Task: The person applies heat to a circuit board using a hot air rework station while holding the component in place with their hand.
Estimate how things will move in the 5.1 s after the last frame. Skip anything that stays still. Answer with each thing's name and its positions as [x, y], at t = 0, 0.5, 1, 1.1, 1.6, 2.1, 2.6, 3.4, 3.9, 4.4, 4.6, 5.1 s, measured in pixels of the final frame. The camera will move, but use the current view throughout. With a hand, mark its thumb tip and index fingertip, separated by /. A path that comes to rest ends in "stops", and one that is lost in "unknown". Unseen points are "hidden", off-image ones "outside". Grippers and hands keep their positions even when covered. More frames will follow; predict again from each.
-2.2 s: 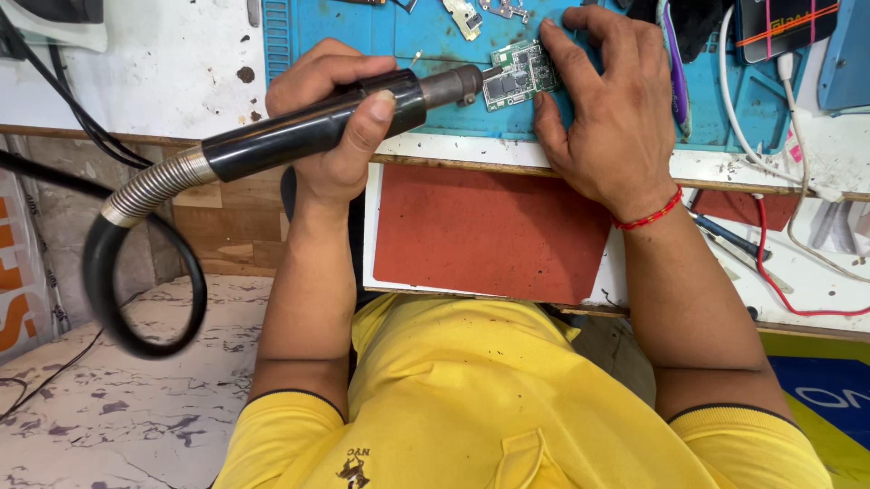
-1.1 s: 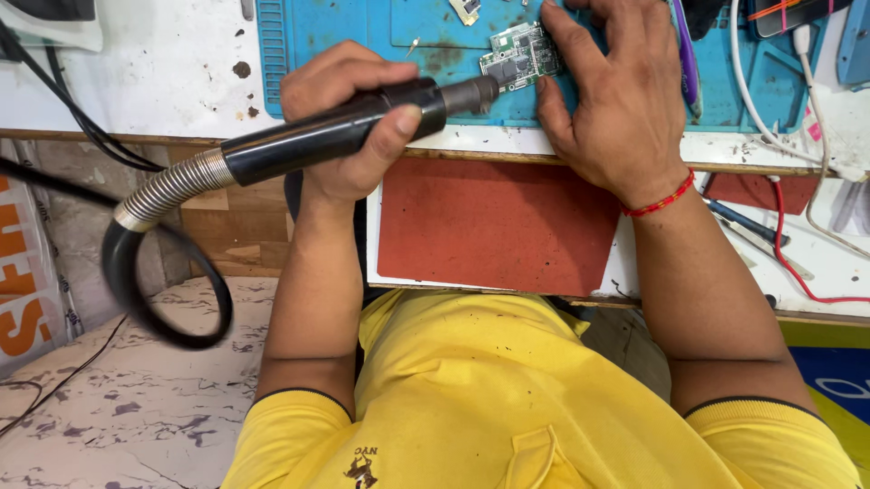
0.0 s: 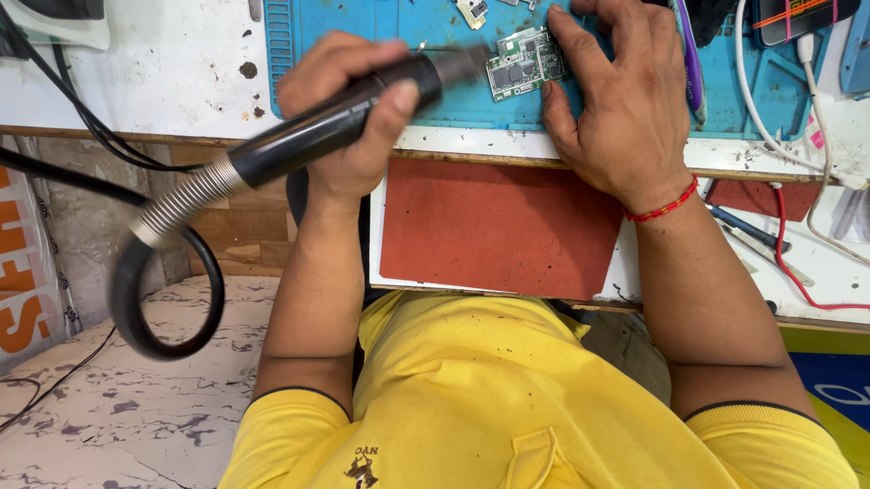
left hand: [410, 95]/[396, 57] [413, 84]/[390, 43] [428, 114]/[414, 66] [418, 85]/[398, 45] [436, 116]/[426, 71] [427, 108]/[413, 64] [410, 81]/[393, 45] [425, 110]/[415, 69] [423, 92]/[411, 54] [420, 94]/[407, 54] [423, 91]/[406, 52] [435, 111]/[421, 65]
right hand: [556, 91]/[558, 25] [553, 90]/[557, 22] [554, 88]/[556, 24] [557, 88]/[559, 21] [558, 89]/[561, 21] [559, 94]/[562, 25] [561, 89]/[567, 20] [573, 90]/[547, 26] [582, 79]/[581, 9] stops

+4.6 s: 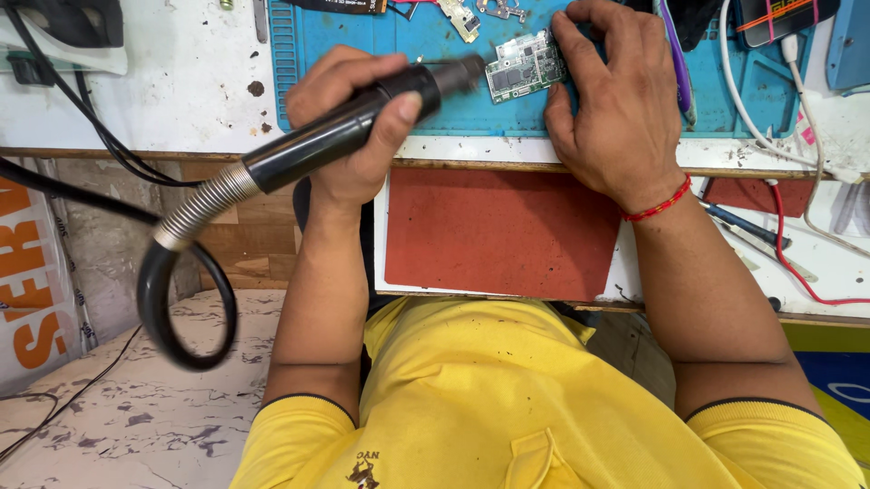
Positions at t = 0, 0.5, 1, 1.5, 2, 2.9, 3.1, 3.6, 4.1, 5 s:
black hot air gun handpiece: [340, 130] [345, 137] [347, 135] [350, 124] [346, 134] [339, 134] [349, 138] [344, 129] [338, 136] [349, 146]
left hand: [415, 105]/[399, 68] [426, 123]/[414, 80] [430, 117]/[415, 76] [427, 100]/[405, 58] [428, 115]/[412, 71] [419, 107]/[407, 72] [432, 122]/[418, 82] [414, 94]/[389, 59] [407, 102]/[394, 68] [428, 130]/[415, 86]

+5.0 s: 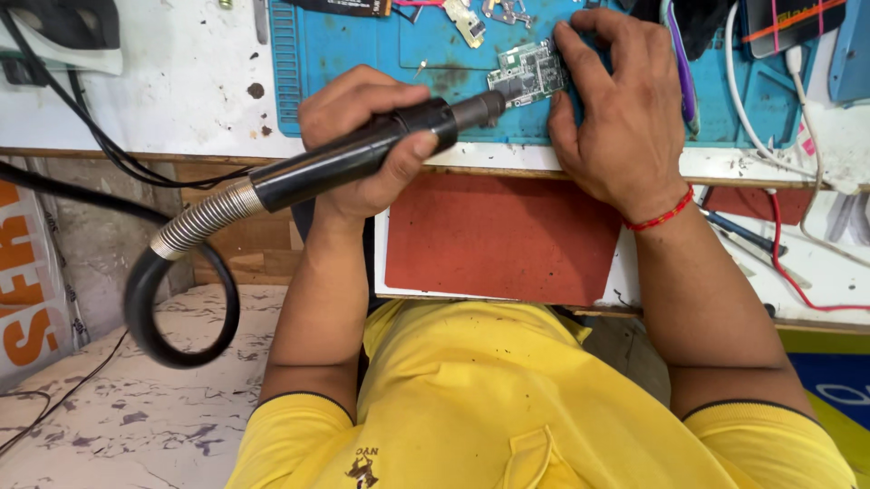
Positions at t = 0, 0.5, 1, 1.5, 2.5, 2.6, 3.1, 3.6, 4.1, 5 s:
black hot air gun handpiece: [351, 155] [357, 152] [347, 137] [342, 139] [358, 145] [352, 137] [354, 142] [356, 147] [354, 153] [348, 131]
left hand: [432, 141]/[419, 95] [442, 144]/[432, 98] [425, 112]/[403, 69] [422, 116]/[406, 76] [433, 129]/[428, 99] [415, 112]/[407, 81] [426, 117]/[415, 81] [431, 130]/[420, 89] [428, 137]/[419, 99] [418, 100]/[410, 78]
right hand: [562, 101]/[568, 41] [568, 96]/[567, 34] [565, 98]/[563, 36] [565, 98]/[563, 36] [546, 112]/[566, 47] [552, 109]/[570, 45] stops

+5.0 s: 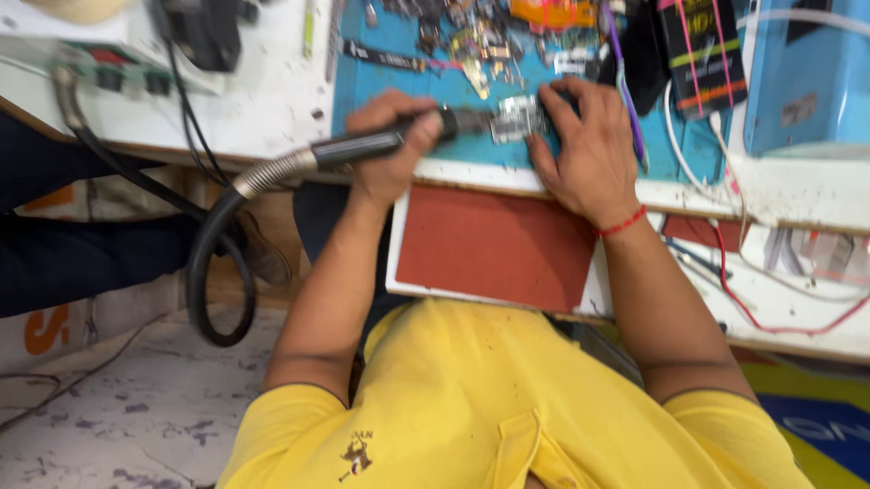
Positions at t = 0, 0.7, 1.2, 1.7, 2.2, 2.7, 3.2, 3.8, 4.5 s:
left hand: [436, 121]/[431, 108] [444, 129]/[438, 106] [445, 133]/[433, 108] [431, 138]/[414, 140] [436, 137]/[429, 113] [445, 133]/[437, 109] [446, 134]/[442, 120] [441, 135]/[434, 114] [440, 141]/[434, 118]
right hand: [533, 140]/[544, 91] [531, 135]/[542, 88] [537, 139]/[542, 96] [549, 140]/[549, 121] [547, 145]/[541, 107] [542, 136]/[542, 90] [539, 139]/[543, 93] stops

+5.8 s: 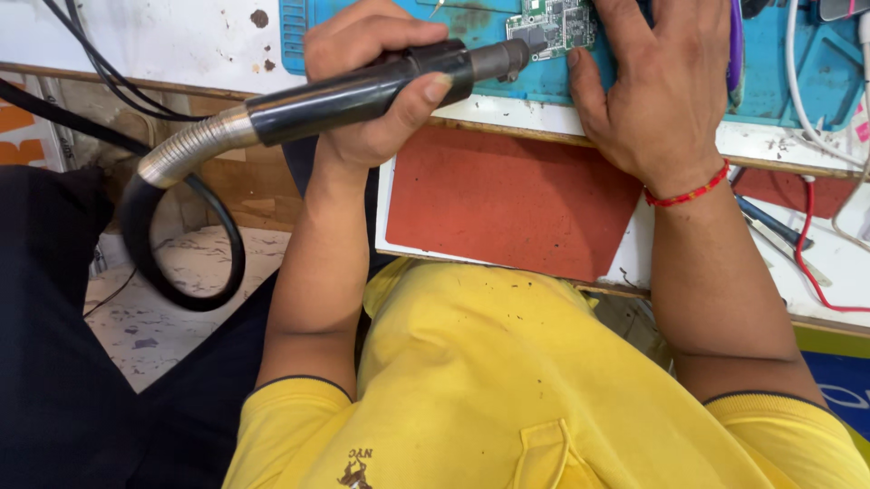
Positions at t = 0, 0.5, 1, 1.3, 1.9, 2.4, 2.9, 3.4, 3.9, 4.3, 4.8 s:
black hot air gun handpiece: [357, 95] [361, 93] [339, 81] [325, 78] [344, 90] [331, 85] [334, 82] [339, 84] [340, 82] [320, 69] [328, 77]
left hand: [442, 77]/[429, 27] [445, 78]/[430, 24] [420, 61]/[409, 16] [412, 60]/[410, 23] [414, 69]/[409, 23] [405, 57]/[399, 10] [429, 66]/[424, 18] [427, 61]/[420, 19] [422, 54]/[417, 16] [412, 36]/outside [427, 44]/outside
right hand: [596, 70]/[598, 2] [598, 66]/outside [591, 59]/outside [585, 59]/outside [600, 64]/outside [598, 53]/outside [592, 52]/outside [593, 46]/outside [591, 47]/outside [592, 49]/outside [586, 47]/outside

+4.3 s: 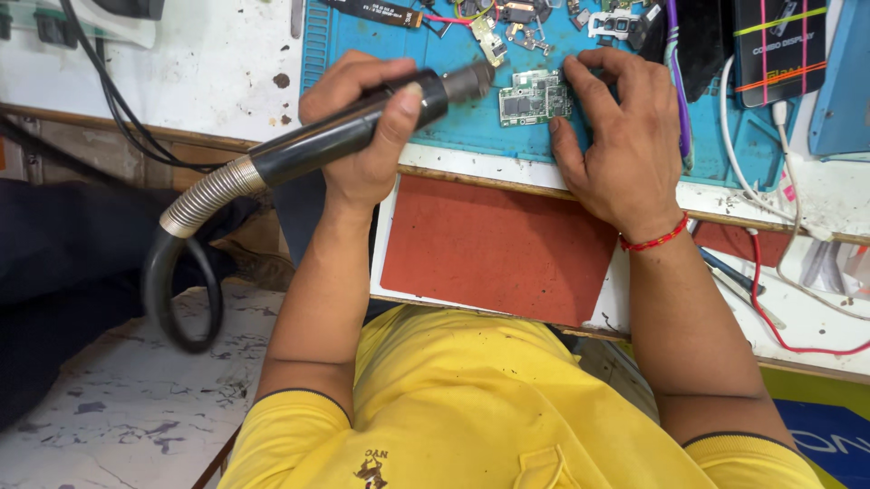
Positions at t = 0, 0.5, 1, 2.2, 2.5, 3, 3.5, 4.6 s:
black hot air gun handpiece: [348, 130] [354, 136] [356, 133] [355, 123] [362, 135] [363, 128] [368, 138] [366, 130]
left hand: [427, 109]/[416, 78] [438, 115]/[428, 83] [437, 117]/[427, 87] [433, 106]/[425, 77] [438, 112]/[429, 83] [440, 111]/[432, 79] [445, 119]/[435, 93] [448, 123]/[437, 88]

